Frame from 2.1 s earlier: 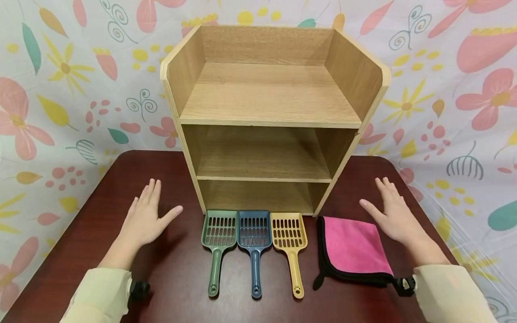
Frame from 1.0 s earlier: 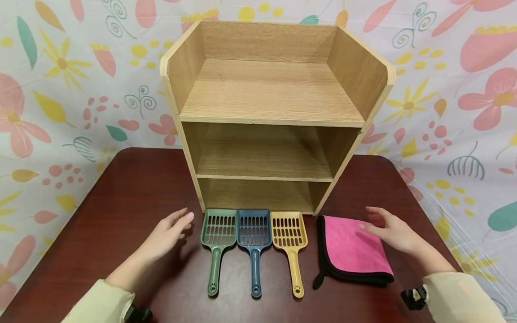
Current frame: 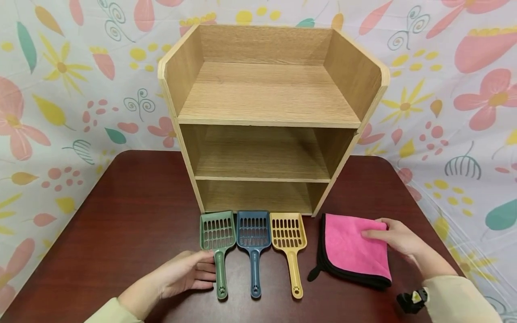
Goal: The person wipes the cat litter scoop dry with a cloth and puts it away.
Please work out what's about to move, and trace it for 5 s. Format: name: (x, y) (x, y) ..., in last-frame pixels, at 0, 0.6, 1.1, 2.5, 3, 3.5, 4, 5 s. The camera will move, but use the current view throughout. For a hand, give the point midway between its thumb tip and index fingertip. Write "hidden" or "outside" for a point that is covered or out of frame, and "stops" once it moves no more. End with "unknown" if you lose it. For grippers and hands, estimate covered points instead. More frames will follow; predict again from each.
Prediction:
green litter scoop: (219, 246) (208, 247) (200, 241) (267, 223) (270, 227) (274, 223) (273, 229) (279, 235)
pink cloth with black trim: (355, 249) (357, 241) (356, 238) (311, 223) (302, 223) (307, 226) (311, 222) (282, 215)
left hand: (223, 258) (214, 267) (197, 253) (256, 229) (264, 232) (264, 228) (262, 229) (272, 230)
right hand: (373, 232) (376, 221) (370, 216) (311, 210) (306, 210) (307, 214) (308, 211) (286, 217)

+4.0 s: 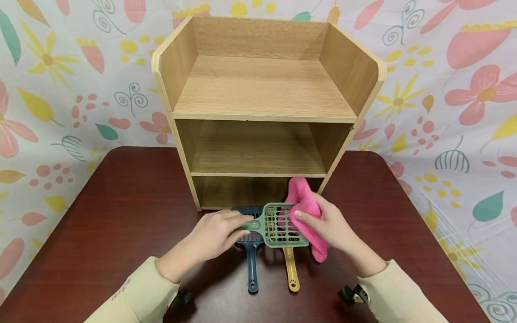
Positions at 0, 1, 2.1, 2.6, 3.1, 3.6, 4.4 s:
green litter scoop: (270, 224) (276, 230) (277, 222) (277, 223) (270, 215) (271, 208) (282, 209)
pink cloth with black trim: (307, 217) (279, 210) (284, 202) (286, 203) (311, 205) (313, 209) (306, 212)
left hand: (260, 225) (269, 225) (266, 221) (263, 222) (256, 218) (262, 220) (273, 224)
right hand: (305, 206) (283, 213) (290, 206) (292, 207) (309, 195) (321, 196) (317, 196)

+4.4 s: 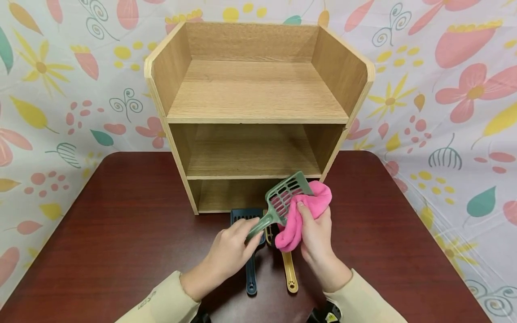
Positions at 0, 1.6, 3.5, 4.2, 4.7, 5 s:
green litter scoop: (277, 210) (281, 210) (263, 218) stops
pink cloth with black trim: (302, 213) (298, 224) (318, 208) (295, 203) (306, 202) (287, 203)
left hand: (269, 225) (273, 225) (249, 224) (259, 224) stops
right hand: (312, 196) (312, 204) (322, 207) (285, 220) (297, 213) (287, 215)

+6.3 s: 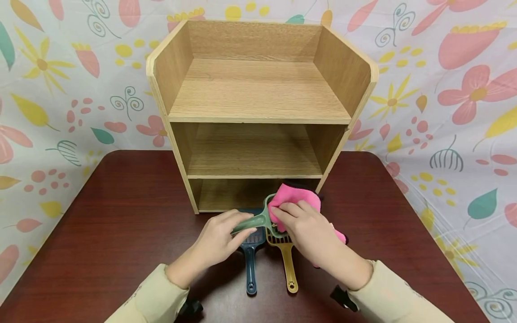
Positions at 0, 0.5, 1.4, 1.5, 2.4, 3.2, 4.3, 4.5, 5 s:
green litter scoop: (270, 217) (270, 220) (273, 223) (273, 223) (273, 225) (273, 232) (275, 228) (274, 223) (272, 206)
pink cloth with black trim: (297, 203) (298, 201) (302, 206) (301, 206) (299, 208) (297, 201) (306, 235) (304, 229) (298, 231)
left hand: (263, 223) (261, 226) (268, 229) (267, 229) (269, 232) (264, 235) (267, 230) (265, 226) (262, 217)
right hand: (286, 214) (300, 210) (295, 216) (298, 215) (290, 219) (306, 206) (304, 208) (304, 202) (314, 199)

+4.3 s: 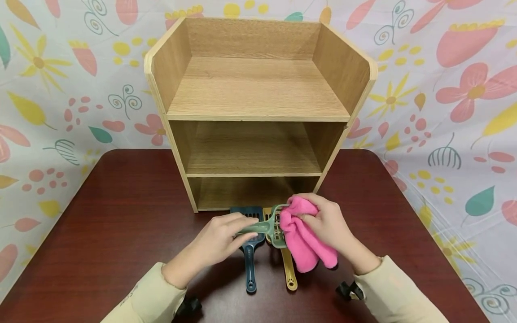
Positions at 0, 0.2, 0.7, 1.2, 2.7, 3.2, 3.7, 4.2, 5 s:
green litter scoop: (275, 226) (273, 221) (271, 205) (276, 203) (243, 183) (225, 138) (208, 102) (203, 96) (201, 84)
pink cloth with black trim: (305, 233) (303, 227) (297, 229) (292, 219) (320, 226) (322, 228) stops
left hand: (266, 229) (264, 225) (261, 215) (269, 221) (223, 201) (201, 163) (192, 121) (202, 126) (204, 108)
right hand: (303, 206) (303, 200) (313, 198) (303, 201) (331, 208) (333, 211) (334, 210) stops

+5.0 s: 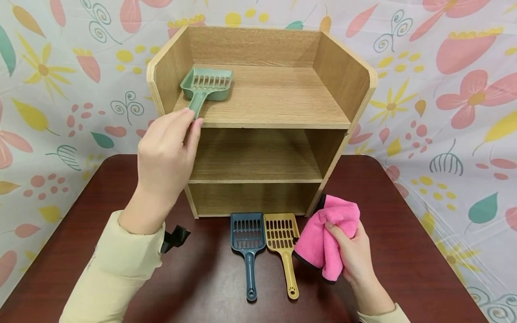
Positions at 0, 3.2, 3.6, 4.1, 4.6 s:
blue litter scoop: (249, 247) (249, 247) (244, 248) (231, 245) (214, 235)
pink cloth with black trim: (327, 235) (334, 245) (347, 249) (355, 250) (349, 241)
left hand: (206, 115) (258, 267) (256, 270) (234, 260) (211, 244)
right hand: (340, 218) (363, 219) (362, 218) (362, 216) (363, 228)

